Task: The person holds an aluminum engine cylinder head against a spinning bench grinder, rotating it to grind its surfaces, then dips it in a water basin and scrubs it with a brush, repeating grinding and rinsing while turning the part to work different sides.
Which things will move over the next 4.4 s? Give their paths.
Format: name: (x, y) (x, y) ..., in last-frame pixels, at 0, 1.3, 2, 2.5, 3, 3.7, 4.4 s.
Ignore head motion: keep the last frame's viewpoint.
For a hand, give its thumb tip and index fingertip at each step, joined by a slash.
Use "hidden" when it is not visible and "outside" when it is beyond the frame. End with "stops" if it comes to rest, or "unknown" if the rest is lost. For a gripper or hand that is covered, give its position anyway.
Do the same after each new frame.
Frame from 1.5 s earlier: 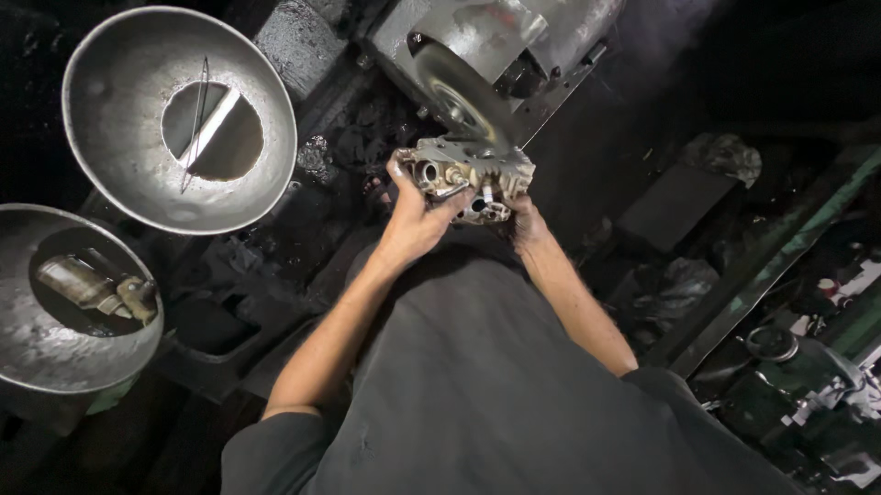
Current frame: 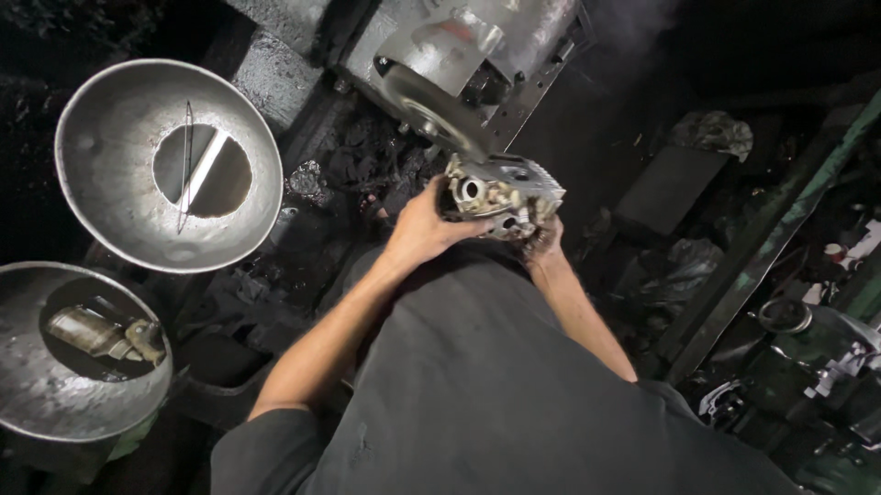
aluminum engine cylinder head: (501, 197) (469, 187) (556, 235) (462, 207) (443, 189) (455, 190) (466, 193)
left hand: (486, 225)/(456, 176) (465, 219)/(425, 173) (519, 239)/(528, 214) (472, 231)/(436, 183) (450, 190)/(420, 164) (463, 192)/(428, 159) (472, 216)/(435, 165)
right hand: (540, 201)/(514, 181) (505, 197)/(480, 175) (579, 292)/(610, 222) (486, 205)/(486, 185) (470, 175)/(461, 173) (478, 177)/(472, 172) (492, 197)/(488, 169)

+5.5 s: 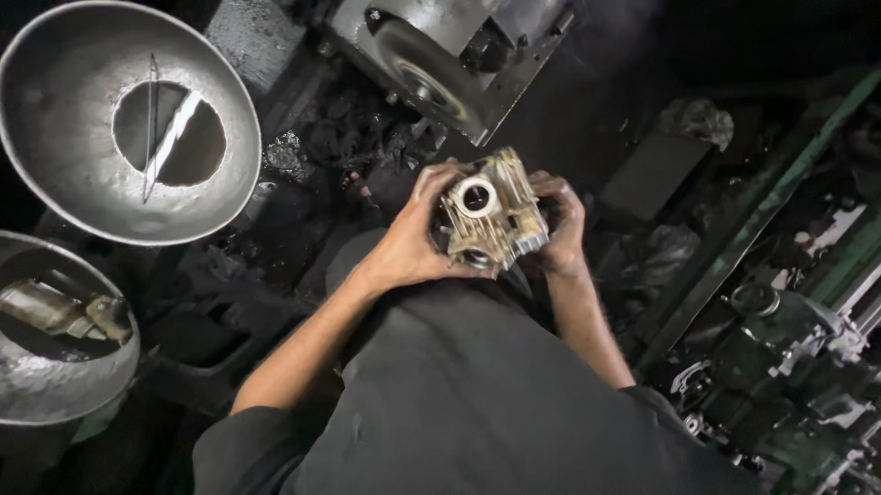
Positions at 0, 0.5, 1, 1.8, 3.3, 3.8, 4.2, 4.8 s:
aluminum engine cylinder head: (493, 212) (462, 161) (461, 157) (476, 172) (512, 177) (509, 199) (518, 166) (525, 150)
left hand: (484, 270)/(466, 167) (469, 178)/(433, 123) (473, 175)/(433, 122) (470, 193)/(441, 140) (495, 214)/(478, 150) (470, 225)/(493, 182) (479, 190)/(506, 157) (473, 169)/(507, 134)
right hand: (512, 227)/(527, 190) (489, 160)/(486, 132) (489, 164)/(486, 126) (503, 195)/(505, 151) (511, 216)/(550, 181) (499, 249)/(566, 164) (501, 211)/(563, 143) (512, 190)/(561, 109)

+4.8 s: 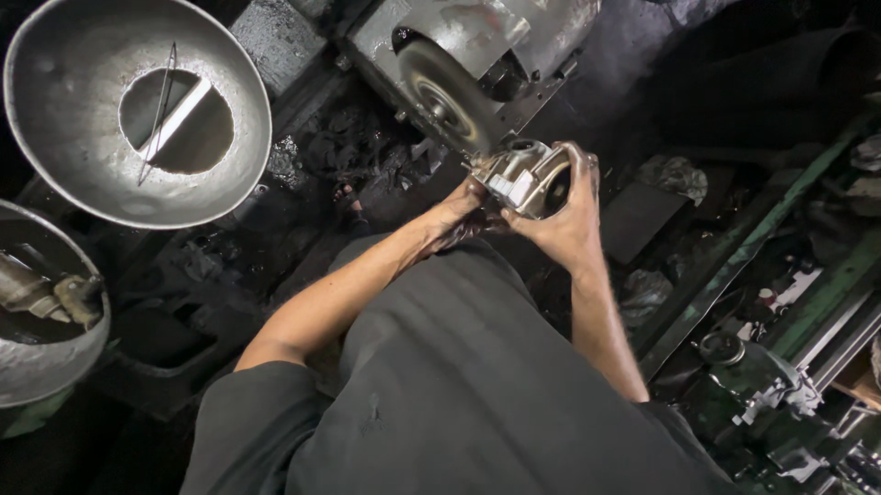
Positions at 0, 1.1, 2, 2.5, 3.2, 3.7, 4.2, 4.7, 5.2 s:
aluminum engine cylinder head: (524, 179) (498, 191) (534, 247) (507, 219) (433, 187) (435, 181) (462, 191) (483, 185) (489, 193)
left hand: (474, 191)/(508, 163) (476, 190)/(474, 184) (494, 269)/(531, 191) (486, 259)/(478, 188) (458, 221)/(396, 172) (462, 209)/(400, 171) (463, 213)/(431, 177) (475, 183)/(465, 166) (485, 211)/(467, 172)
right hand: (508, 215)/(562, 145) (515, 193)/(513, 144) (517, 287)/(591, 232) (526, 258)/(531, 178) (472, 201)/(438, 160) (473, 193)/(450, 156) (480, 204)/(488, 162) (493, 183)/(510, 151) (503, 208)/(521, 167)

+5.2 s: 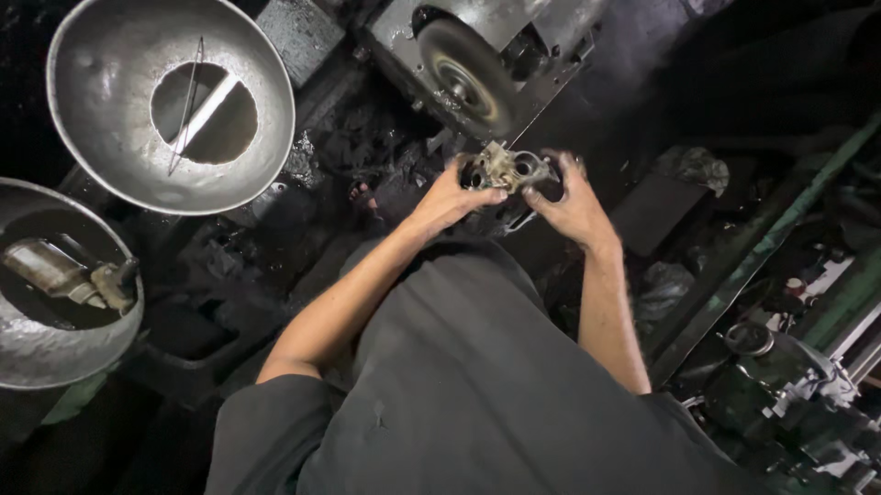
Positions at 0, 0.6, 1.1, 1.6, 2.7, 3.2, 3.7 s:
aluminum engine cylinder head: (507, 179) (509, 193) (514, 197) (512, 179) (497, 167) (483, 172) (447, 177)
left hand: (503, 195)/(483, 159) (500, 219)/(486, 170) (495, 219)/(490, 199) (488, 210)/(485, 156) (481, 170)/(493, 146) (470, 165)/(476, 153) (447, 208)/(423, 155)
right hand: (521, 193)/(539, 152) (520, 205)/(533, 171) (531, 196)/(548, 173) (520, 191)/(558, 167) (497, 166)/(543, 158) (485, 158)/(521, 148) (465, 200)/(480, 168)

